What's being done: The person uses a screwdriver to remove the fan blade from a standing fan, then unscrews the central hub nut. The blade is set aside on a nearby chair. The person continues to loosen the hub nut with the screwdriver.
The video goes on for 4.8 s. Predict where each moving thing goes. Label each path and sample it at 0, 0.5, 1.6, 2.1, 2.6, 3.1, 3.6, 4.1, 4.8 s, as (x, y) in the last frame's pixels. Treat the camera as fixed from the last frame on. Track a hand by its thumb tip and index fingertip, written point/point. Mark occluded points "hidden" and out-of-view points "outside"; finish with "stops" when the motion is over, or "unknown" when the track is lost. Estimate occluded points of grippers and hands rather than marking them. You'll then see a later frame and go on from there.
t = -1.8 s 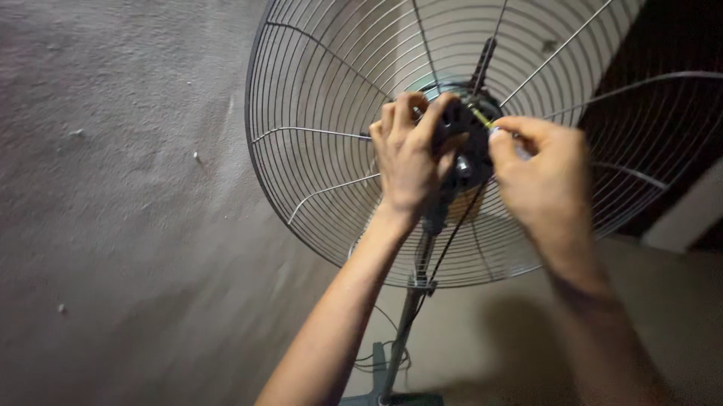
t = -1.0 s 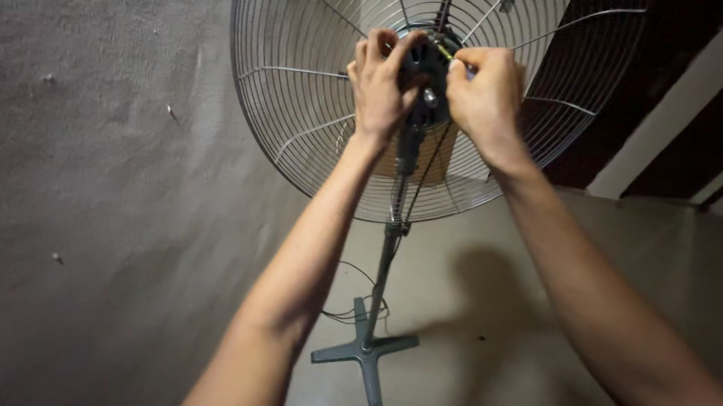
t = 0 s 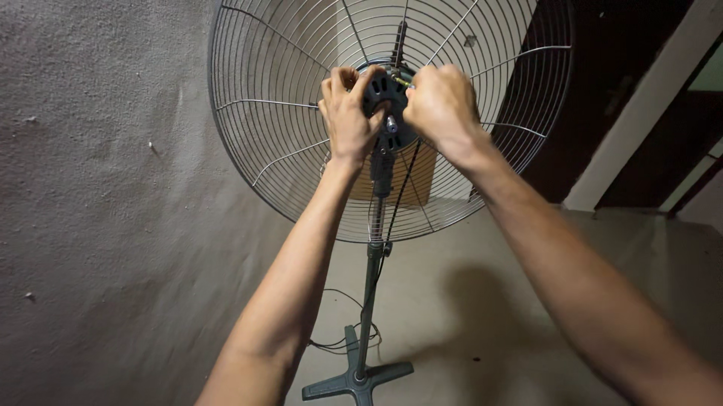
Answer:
left hand: (389, 111)/(380, 70) (386, 110)/(382, 66) (391, 95)/(385, 69) (390, 109)/(385, 69) (384, 107)/(387, 67) (375, 111)/(384, 67) stops
right hand: (416, 96)/(420, 101) (409, 85)/(404, 87) (404, 85)/(415, 77) (414, 77)/(417, 79) (414, 63)/(419, 71) (414, 79)/(420, 81) (418, 79)/(419, 82) (422, 86)/(416, 86) (420, 87)/(421, 78)

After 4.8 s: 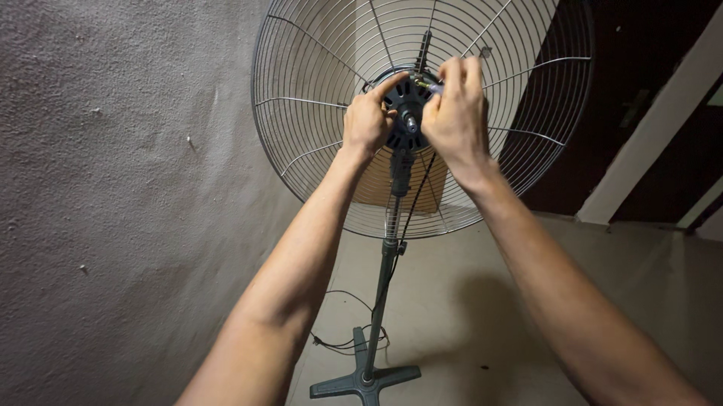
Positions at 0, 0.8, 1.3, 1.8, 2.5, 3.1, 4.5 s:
small screwdriver with yellow shaft and clear handle: (435, 89) (432, 85) (430, 87) (446, 92) (468, 142) (472, 142) (463, 155)
left hand: (394, 113)/(405, 70) (414, 95)/(404, 70) (411, 83)/(411, 75) (418, 80)/(399, 84) (416, 74)/(395, 84) (408, 73)/(401, 76) (420, 80)/(398, 84)
right hand: (443, 90)/(444, 81) (439, 73)/(440, 90) (441, 91)/(442, 82) (459, 82)/(456, 93) (483, 134)/(481, 143) (490, 134)/(485, 143) (483, 147)/(477, 158)

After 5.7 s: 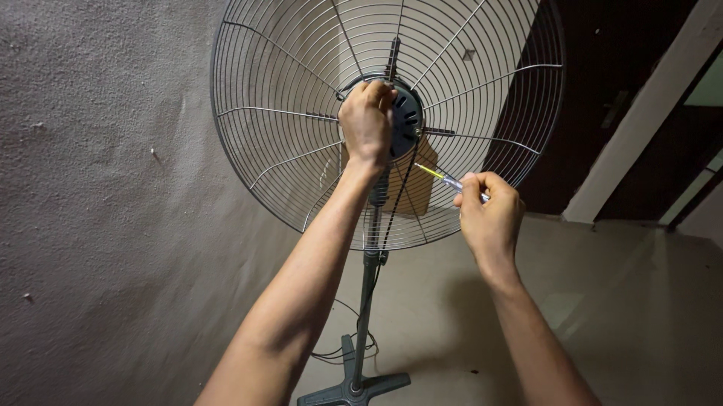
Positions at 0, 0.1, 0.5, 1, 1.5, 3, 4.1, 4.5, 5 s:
small screwdriver with yellow shaft and clear handle: (450, 182) (451, 183) (454, 181) (468, 174) (465, 179) (406, 156) (371, 136) (373, 140) (366, 142)
left hand: (388, 97)/(388, 96) (386, 98)/(389, 90) (390, 96)/(387, 86) (384, 102)/(385, 72) (393, 95)/(378, 81) (337, 139)/(322, 124) (350, 130)/(320, 107) (347, 129)/(321, 109) (341, 130)/(320, 110)
right hand: (468, 175)/(463, 188) (468, 175)/(462, 190) (469, 173)/(462, 189) (484, 176)/(472, 185) (480, 177)/(469, 188) (414, 159)/(408, 161) (372, 134)/(377, 138) (374, 138)/(379, 141) (367, 142)/(373, 145)

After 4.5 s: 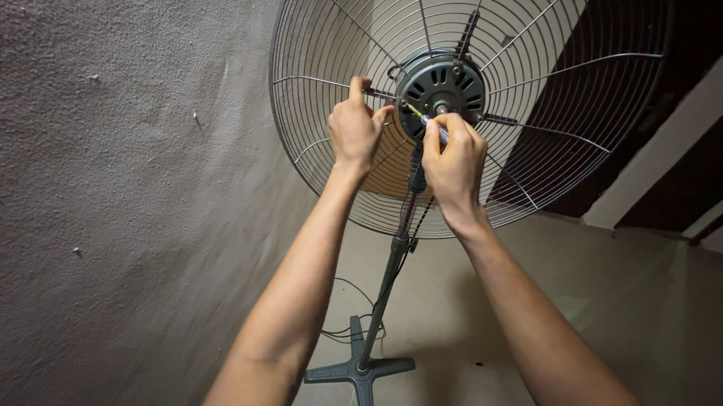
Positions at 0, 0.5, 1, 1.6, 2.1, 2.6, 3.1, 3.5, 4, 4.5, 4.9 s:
small screwdriver with yellow shaft and clear handle: (428, 122) (421, 123) (416, 119) stops
right hand: (431, 119)/(435, 124) (422, 123)/(427, 127) (414, 115)/(419, 118) (406, 116)/(407, 128) (416, 117)/(425, 108) (416, 120)/(421, 116) (417, 118)/(419, 112) (414, 119)/(418, 115) (414, 116)/(419, 114) (413, 116)/(419, 111) (412, 118)/(418, 118)

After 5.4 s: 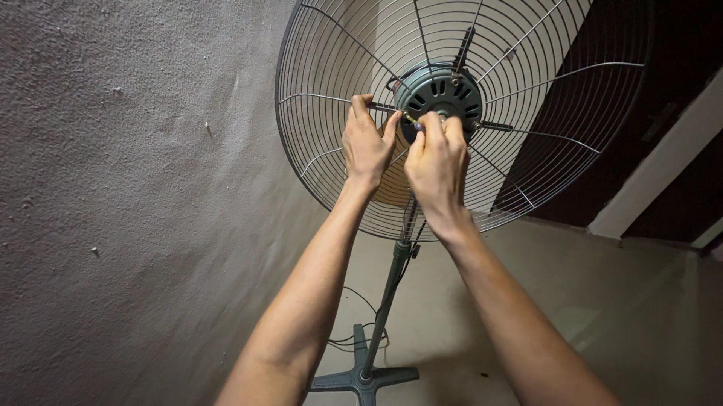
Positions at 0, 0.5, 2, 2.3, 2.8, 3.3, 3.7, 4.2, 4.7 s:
small screwdriver with yellow shaft and clear handle: (418, 126) (419, 130) (434, 145) (455, 181) (445, 169) (439, 164) (439, 167) (428, 168) (429, 164)
left hand: (400, 112)/(368, 96) (400, 115)/(367, 97) (406, 126)/(393, 116) (415, 147)/(406, 139) (419, 157)/(411, 152) (416, 150)/(403, 146) (414, 159)/(395, 128) (409, 162)/(386, 127) (397, 170)/(401, 146)
right hand: (421, 128)/(423, 126) (419, 134)/(424, 126) (438, 155)/(442, 150) (460, 180)/(461, 184) (449, 171)/(449, 175) (443, 166)/(445, 170) (439, 169)/(443, 169) (428, 175)/(431, 171) (431, 166)/(423, 174)

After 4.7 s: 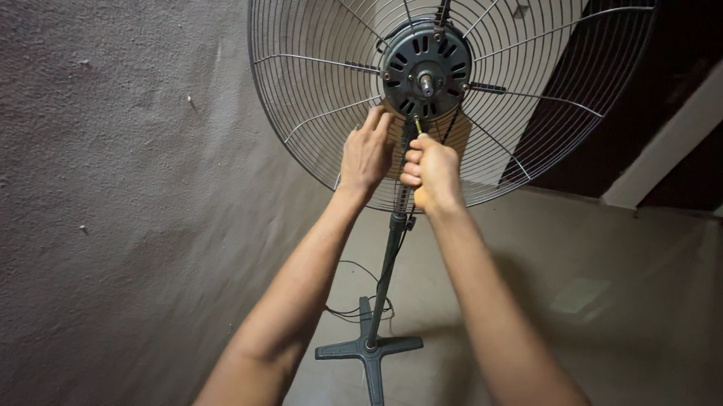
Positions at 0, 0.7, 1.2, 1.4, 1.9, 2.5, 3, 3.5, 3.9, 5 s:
left hand: (388, 143)/(391, 116) (390, 90)/(370, 67) (394, 85)/(377, 68) (396, 85)/(378, 70) (392, 90)/(373, 73) (401, 135)/(382, 107) (398, 134)/(386, 115) (398, 124)/(386, 116) (395, 122)/(386, 118) (390, 123)/(384, 118)
right hand: (424, 137)/(415, 146) (411, 142)/(410, 149) (417, 134)/(410, 134) (420, 132)/(408, 136) (412, 141)/(423, 144) (430, 132)/(430, 141) (430, 129)/(429, 144) (424, 136)/(428, 137) (428, 134)/(431, 137) (427, 139)/(430, 130)

